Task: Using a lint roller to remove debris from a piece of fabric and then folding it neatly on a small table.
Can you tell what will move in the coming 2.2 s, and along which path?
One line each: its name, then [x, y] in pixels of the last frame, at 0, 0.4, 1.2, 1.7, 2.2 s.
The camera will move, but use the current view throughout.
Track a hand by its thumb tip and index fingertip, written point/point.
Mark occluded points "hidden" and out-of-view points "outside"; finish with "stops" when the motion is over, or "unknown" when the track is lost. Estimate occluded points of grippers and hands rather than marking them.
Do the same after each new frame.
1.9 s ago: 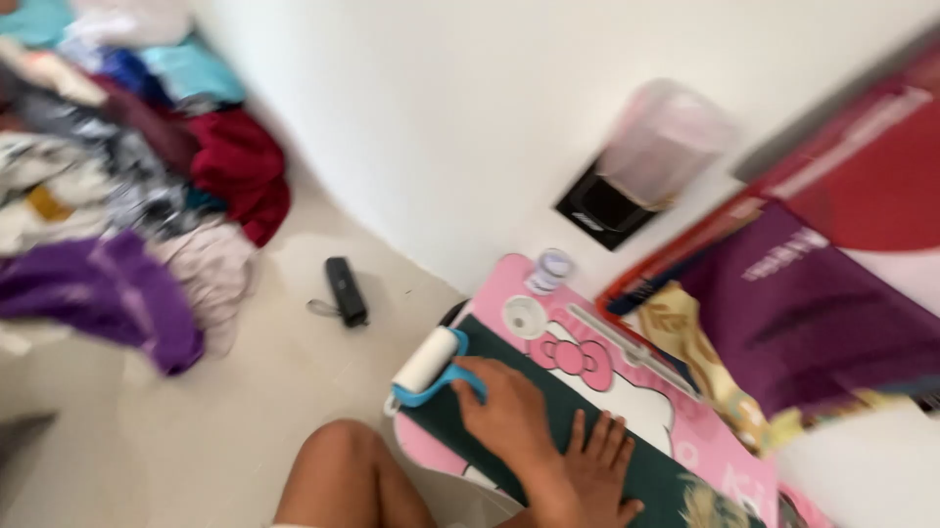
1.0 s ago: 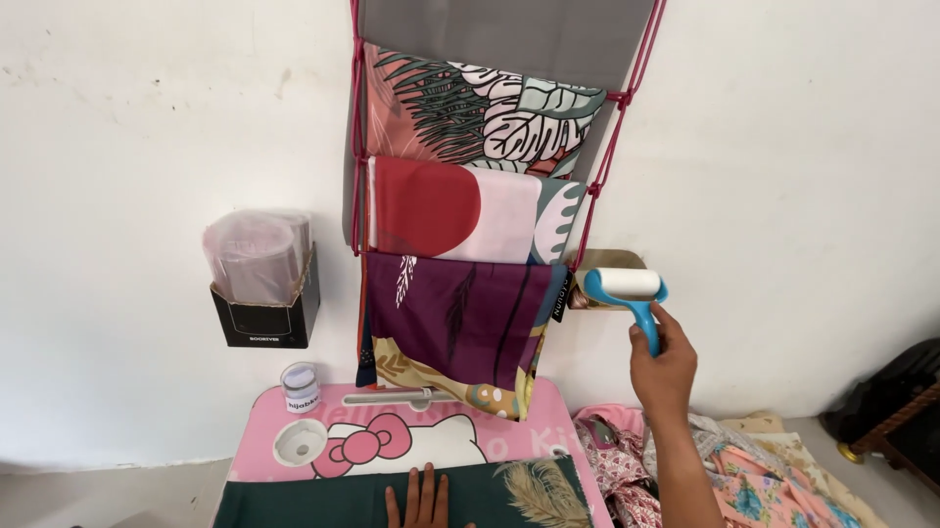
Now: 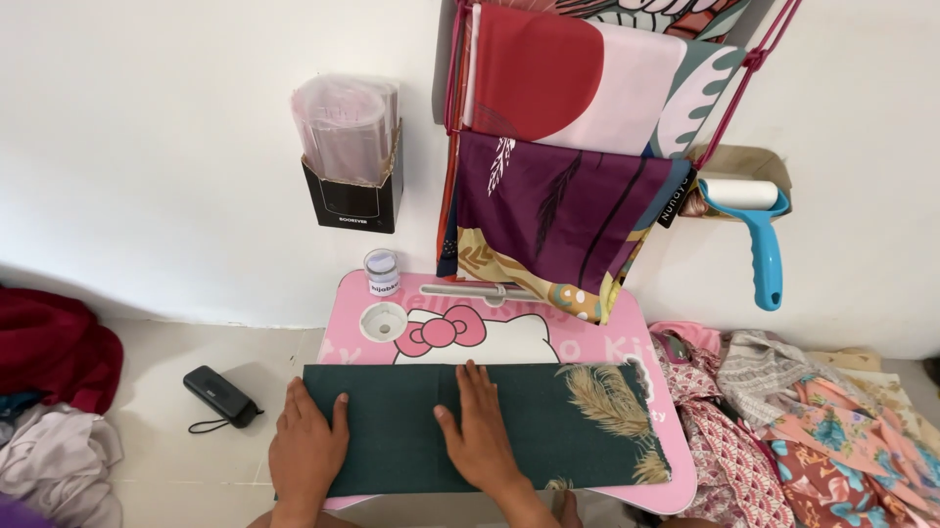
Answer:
dark green feather-print fabric: [477, 427] [477, 427] [479, 417] [481, 374] [484, 392]
left hand: [344, 399]/[294, 380] [330, 400]/[329, 357] [312, 363]/[317, 360] [298, 409]/[313, 401] [296, 446]/[313, 431]
right hand: [441, 410]/[460, 368] [567, 389]/[556, 347] [624, 381]/[639, 381] [650, 429]/[636, 412] [659, 461]/[641, 434]

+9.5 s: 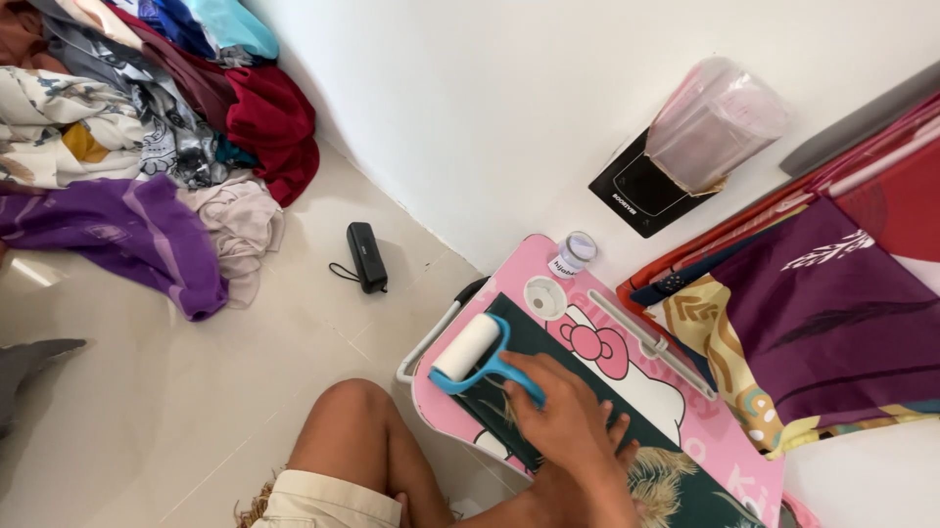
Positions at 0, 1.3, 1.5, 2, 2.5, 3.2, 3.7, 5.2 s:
blue lint roller: [482, 361] [637, 419] [610, 393] outside [582, 462] [692, 473] outside [708, 514]
left hand: outside/[646, 515] [553, 353]/[558, 306] [544, 359]/[546, 315] [546, 357]/[547, 313] [538, 353]/[539, 310] [540, 356]/[542, 312] [540, 357]/[541, 312] [537, 385]/[546, 339]
right hand: [510, 385]/[499, 352] [662, 441]/[657, 410] [631, 408]/[627, 385] outside [605, 478]/[597, 447] [718, 497]/[723, 467] outside outside/[731, 509]

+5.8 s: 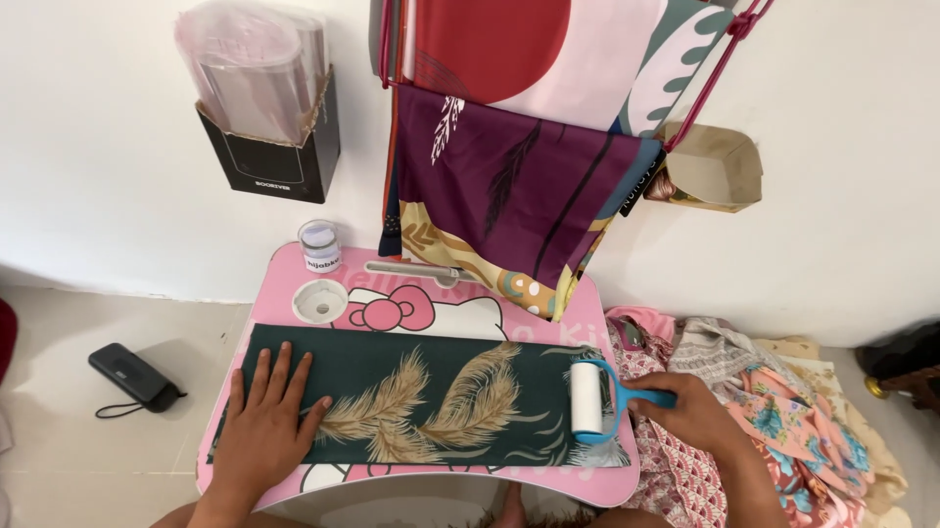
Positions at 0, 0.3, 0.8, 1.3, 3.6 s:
blue lint roller: [607, 399] [549, 373] [557, 363] [439, 418] [711, 210]
left hand: [327, 404]/[308, 354] [326, 403]/[307, 354] [324, 404]/[305, 354] [321, 404]/[303, 354] [245, 423]/[213, 410]
right hand: [630, 401]/[620, 386] [571, 376]/[563, 356] [577, 363]/[567, 346] [462, 423]/[452, 396] [748, 281]/[792, 263]

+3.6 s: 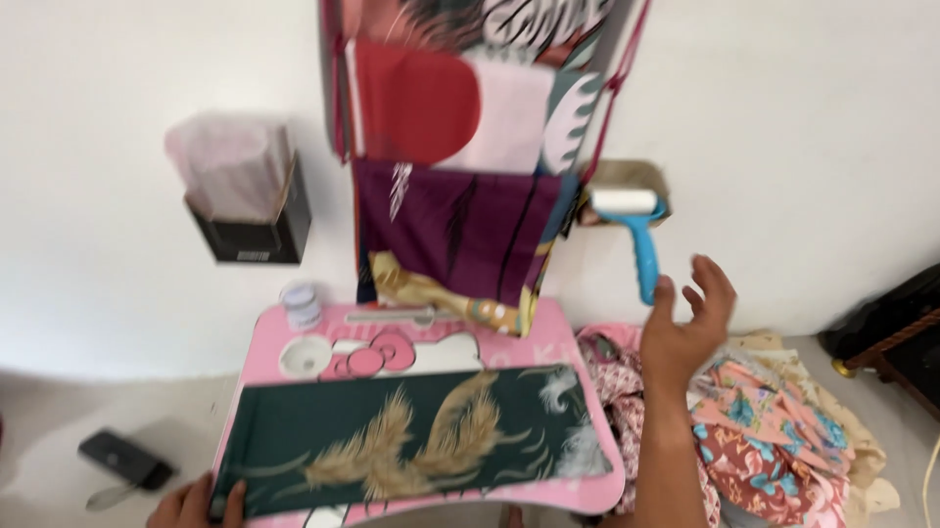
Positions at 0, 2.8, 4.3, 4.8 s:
dark green feather-print fabric: [414, 437] [417, 443] [447, 431] [449, 430]
right hand: [667, 278]/[697, 257] [268, 452]/[268, 393] [524, 443]/[520, 410] [529, 441]/[523, 409]

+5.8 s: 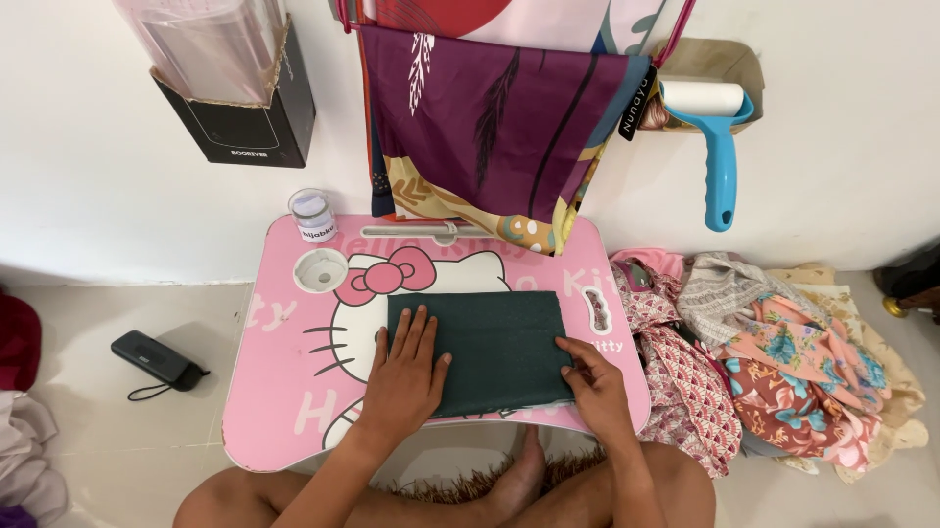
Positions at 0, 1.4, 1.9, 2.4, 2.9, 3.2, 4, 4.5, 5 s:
dark green feather-print fabric: [482, 352] [477, 351] [477, 351] [477, 351] [477, 351] [473, 348] [473, 348] [446, 351] [466, 338]
left hand: [447, 357]/[433, 318] [451, 359]/[425, 312] [446, 359]/[425, 311] [451, 359]/[425, 311] [453, 365]/[426, 319] [462, 374]/[442, 330] [455, 372]/[427, 329] [474, 409]/[414, 388] [434, 386]/[410, 361]
right hand: [565, 369]/[557, 341] [512, 345]/[517, 313] [450, 332]/[466, 300] [543, 335]/[570, 306] [583, 375]/[588, 367] [559, 370]/[572, 377] [565, 357]/[576, 360] [467, 362]/[464, 331] [536, 368]/[550, 345]

